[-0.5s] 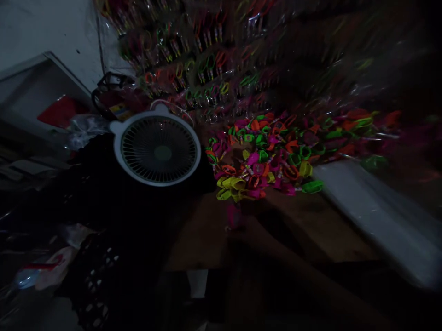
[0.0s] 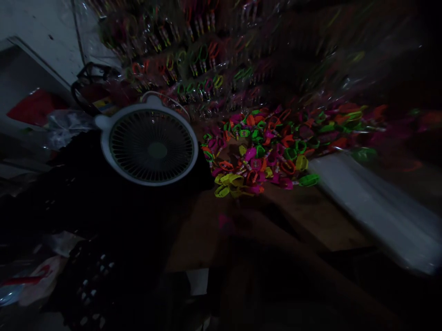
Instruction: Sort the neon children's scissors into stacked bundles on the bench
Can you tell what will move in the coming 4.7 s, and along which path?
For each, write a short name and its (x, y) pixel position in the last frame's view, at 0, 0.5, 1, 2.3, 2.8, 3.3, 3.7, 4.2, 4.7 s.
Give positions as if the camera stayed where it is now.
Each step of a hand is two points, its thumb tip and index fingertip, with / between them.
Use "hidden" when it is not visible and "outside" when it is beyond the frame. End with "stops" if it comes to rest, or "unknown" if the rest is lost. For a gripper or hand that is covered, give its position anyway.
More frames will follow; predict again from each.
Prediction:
pink plastic toy watch: (224, 222) (224, 211) (226, 213) (224, 212) (225, 210) (228, 201) stops
yellow plastic toy watch: hidden (255, 200) (238, 228) (227, 234) (229, 232) (231, 222) stops
yellow plastic toy watch: hidden hidden hidden (266, 161) (271, 136) (271, 145) (271, 152) (266, 228) (247, 245)
magenta plastic toy watch: hidden hidden hidden (280, 171) (279, 162) (268, 177) hidden hidden hidden
left hand: (265, 281)/(261, 262) (229, 222)/(228, 218) (226, 224)/(231, 218) (235, 241)/(231, 232) (235, 238)/(231, 231) (235, 229)/(232, 223) stops
right hand: (233, 224)/(229, 219) (240, 220)/(241, 220) (233, 239)/(231, 237) (259, 175)/(257, 174) (265, 161)/(264, 161) (272, 184)/(273, 185) (282, 163)/(286, 176) (252, 242)/(247, 237) (243, 250)/(231, 248)

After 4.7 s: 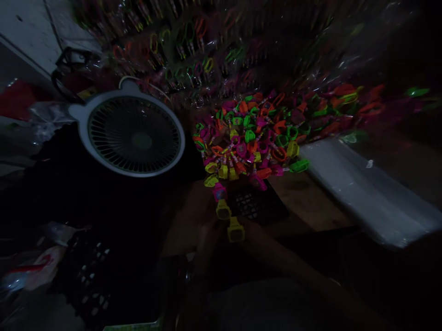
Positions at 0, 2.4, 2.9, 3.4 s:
pink plastic toy watch: hidden (232, 180) (227, 179) (218, 183)
left hand: (223, 215)/(221, 209) (222, 200)/(218, 184) unknown
right hand: (231, 235)/(221, 233) (228, 191)/(227, 190) (224, 193)/(222, 190) (223, 195)/(217, 194)

